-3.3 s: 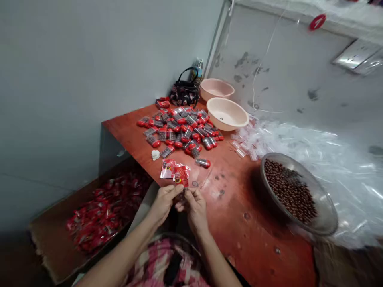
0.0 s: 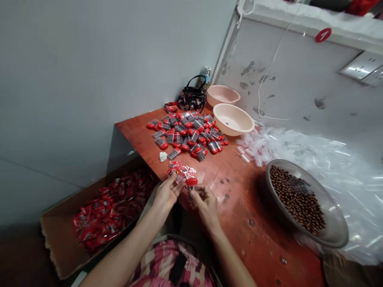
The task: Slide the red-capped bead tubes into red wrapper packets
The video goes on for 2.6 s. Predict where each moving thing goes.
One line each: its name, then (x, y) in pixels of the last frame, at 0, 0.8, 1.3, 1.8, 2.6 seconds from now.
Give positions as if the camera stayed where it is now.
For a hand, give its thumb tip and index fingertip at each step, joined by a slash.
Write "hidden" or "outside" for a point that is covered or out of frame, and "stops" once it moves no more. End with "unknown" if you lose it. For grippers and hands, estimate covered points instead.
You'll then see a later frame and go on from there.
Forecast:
red wrapper packet: (178, 179) (189, 178) (191, 175) (196, 189) (186, 176)
left hand: (176, 174)/(175, 175) (191, 179)/(192, 182) (193, 180)/(195, 184) (197, 194)/(192, 201) (189, 182)/(190, 185)
right hand: (195, 191)/(195, 189) (193, 192)/(194, 190) (194, 190)/(195, 191) (199, 177)/(198, 179) (191, 196)/(192, 195)

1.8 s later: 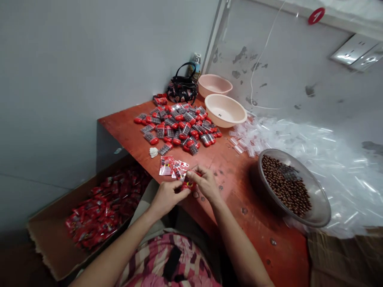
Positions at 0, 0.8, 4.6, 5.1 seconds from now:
red wrapper packet: (188, 184) (177, 172) hidden hidden
left hand: (189, 189)/(185, 196) (180, 177)/(182, 180) unknown
right hand: (190, 172)/(190, 174) (183, 192)/(184, 190) unknown

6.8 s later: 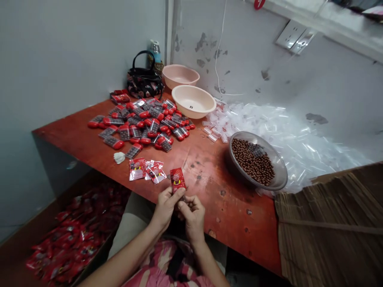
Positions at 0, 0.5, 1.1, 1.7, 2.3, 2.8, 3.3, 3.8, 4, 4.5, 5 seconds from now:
red wrapper packet: (178, 181) (178, 187) (183, 183) (179, 186) (180, 188) (180, 187) (182, 189) (178, 189) (179, 190) (162, 191) hidden
left hand: (183, 189)/(186, 187) (185, 195)/(189, 193) (181, 194)/(184, 199) (175, 188)/(183, 189) (177, 192)/(182, 196) (184, 194)/(188, 195) (187, 198)/(191, 198) (184, 195)/(187, 194) (185, 196)/(188, 198) (168, 198)/(172, 196) (150, 190)/(147, 175)
right hand: (181, 202)/(183, 203) (180, 209)/(182, 211) (185, 202)/(186, 204) (182, 205)/(184, 206) (186, 205)/(187, 207) (185, 206)/(186, 208) (185, 210)/(187, 211) (183, 208)/(185, 209) (183, 205)/(185, 206) (169, 202)/(172, 203) (163, 195)/(164, 197)

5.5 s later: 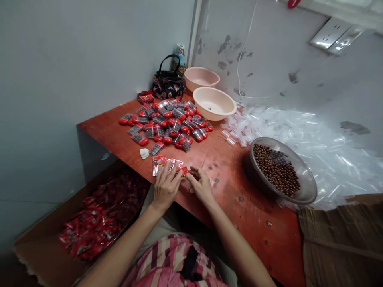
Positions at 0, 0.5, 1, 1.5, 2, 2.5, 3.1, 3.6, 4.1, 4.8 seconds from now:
red wrapper packet: (181, 171) (175, 177) (166, 172) (180, 173) (186, 172) (188, 172) (184, 173) (184, 178) (170, 179) hidden
red-capped bead tube: hidden hidden (191, 157) (188, 184) (192, 187) (193, 187) (189, 189) (189, 190) hidden hidden
left hand: (181, 180)/(185, 171) (176, 178)/(177, 183) (167, 173)/(166, 173) (180, 170)/(179, 172) (191, 178)/(190, 180) (192, 181)/(192, 184) (186, 182)/(187, 187) (187, 186)/(187, 193) (171, 186)/(175, 189) (177, 172)/(178, 166)
right hand: (189, 175)/(190, 169) (184, 156)/(185, 157) (190, 161)/(189, 163) (189, 191)/(188, 188) (191, 192)/(191, 189) (189, 192)/(190, 193) (188, 192)/(189, 193) (188, 193)/(188, 194) (180, 189)/(182, 190) (190, 186)/(189, 190)

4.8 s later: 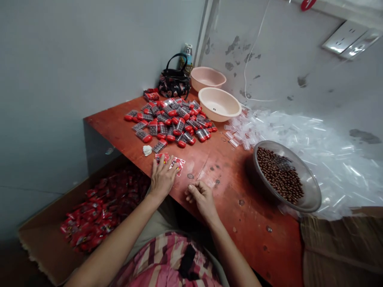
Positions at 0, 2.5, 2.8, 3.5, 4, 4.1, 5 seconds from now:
red wrapper packet: (176, 164) hidden (180, 176) (184, 187) (193, 186) (193, 188) (174, 182)
red-capped bead tube: hidden (211, 158) (206, 194) (194, 200) (196, 196) (196, 199) hidden
right hand: (191, 185)/(190, 189) (213, 156)/(210, 160) (208, 200)/(203, 193) (195, 207)/(199, 192) (199, 203)/(206, 188) (200, 203)/(205, 189) (185, 196)/(192, 190)

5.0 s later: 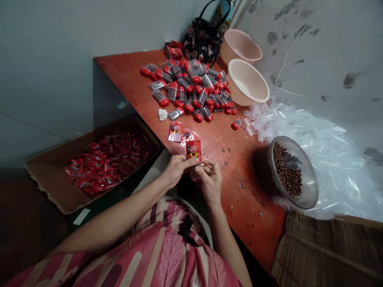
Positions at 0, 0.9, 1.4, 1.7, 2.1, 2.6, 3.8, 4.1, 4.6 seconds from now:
red wrapper packet: (193, 151) (136, 134) hidden hidden hidden hidden hidden hidden hidden
red wrapper packet: (189, 136) (189, 136) (189, 136) (199, 139) (198, 143) (192, 149) (201, 145) stops
red-capped bead tube: (237, 124) (237, 124) (237, 124) (237, 124) (237, 124) (234, 125) (204, 161) (204, 160) (202, 158)
left hand: (199, 160)/(200, 164) (146, 143)/(157, 141) (193, 145)/(195, 138) (197, 147)/(200, 139) (200, 149)/(201, 153) (196, 148)/(195, 152) (207, 152)/(204, 154) (206, 155)/(206, 159) (205, 153)/(203, 158)
right hand: (199, 168)/(205, 164) (194, 158)/(195, 159) (206, 156)/(204, 159) (203, 142)/(207, 137) (204, 146)/(203, 141) (237, 125)/(232, 124) (205, 166)/(202, 164) (207, 165)/(202, 166) (204, 162)/(201, 161)

